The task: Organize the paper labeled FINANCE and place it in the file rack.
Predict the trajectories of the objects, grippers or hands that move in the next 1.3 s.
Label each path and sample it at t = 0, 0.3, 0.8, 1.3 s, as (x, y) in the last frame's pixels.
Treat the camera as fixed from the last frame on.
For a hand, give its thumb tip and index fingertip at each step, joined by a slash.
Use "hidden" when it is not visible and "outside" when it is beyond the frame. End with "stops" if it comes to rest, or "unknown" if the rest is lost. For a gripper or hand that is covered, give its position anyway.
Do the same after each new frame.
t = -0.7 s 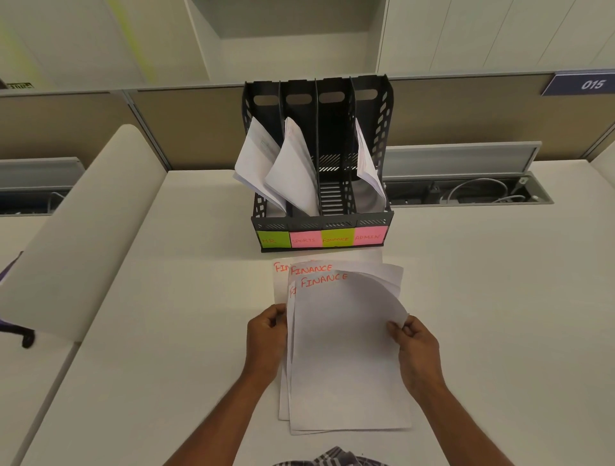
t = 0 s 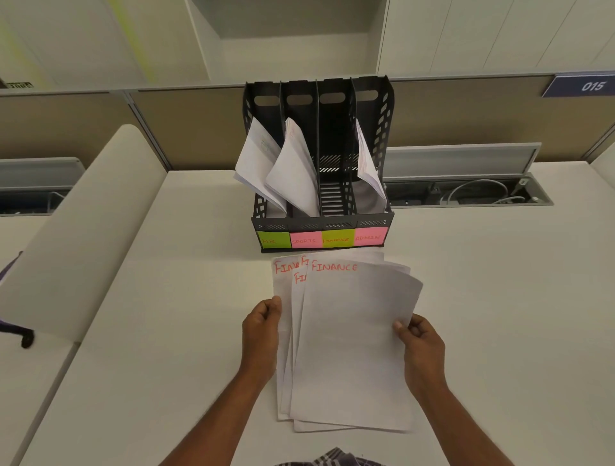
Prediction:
stack of white papers labeled FINANCE: (346, 340) (337, 341) (333, 268) (316, 293)
left hand: (281, 300)/(287, 306) (306, 320)/(293, 296) (309, 280)/(282, 252) (295, 303)/(297, 300)
right hand: (393, 324)/(397, 316) (374, 317)/(380, 303) (362, 280)/(366, 267) (357, 307)/(358, 306)

